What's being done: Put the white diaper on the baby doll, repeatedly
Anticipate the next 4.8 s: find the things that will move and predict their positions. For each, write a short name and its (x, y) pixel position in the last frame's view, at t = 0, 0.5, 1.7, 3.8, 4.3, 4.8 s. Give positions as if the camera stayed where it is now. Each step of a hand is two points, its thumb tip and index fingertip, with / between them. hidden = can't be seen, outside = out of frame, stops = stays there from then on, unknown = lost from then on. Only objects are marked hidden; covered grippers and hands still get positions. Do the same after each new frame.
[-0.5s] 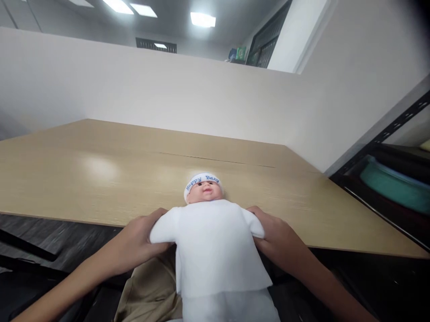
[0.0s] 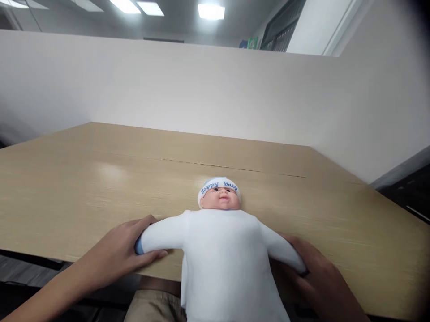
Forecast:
baby doll in white outfit: (228, 268) (224, 207) (222, 165) stops
left hand: (162, 249)/(160, 234) (181, 191)/(173, 186) (186, 159)/(182, 153) unknown
right hand: (278, 257)/(272, 242) (252, 192)/(251, 190) (242, 162)/(245, 155) unknown

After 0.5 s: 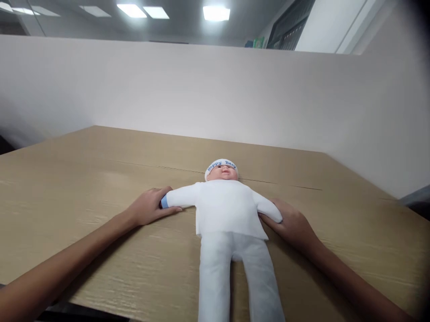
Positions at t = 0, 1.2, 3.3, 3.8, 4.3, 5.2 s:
baby doll in white outfit: (228, 224) (226, 173) (226, 181) stops
left hand: (180, 208)/(172, 200) (188, 167)/(183, 160) unknown
right hand: (261, 210)/(260, 206) (248, 172)/(252, 163) unknown

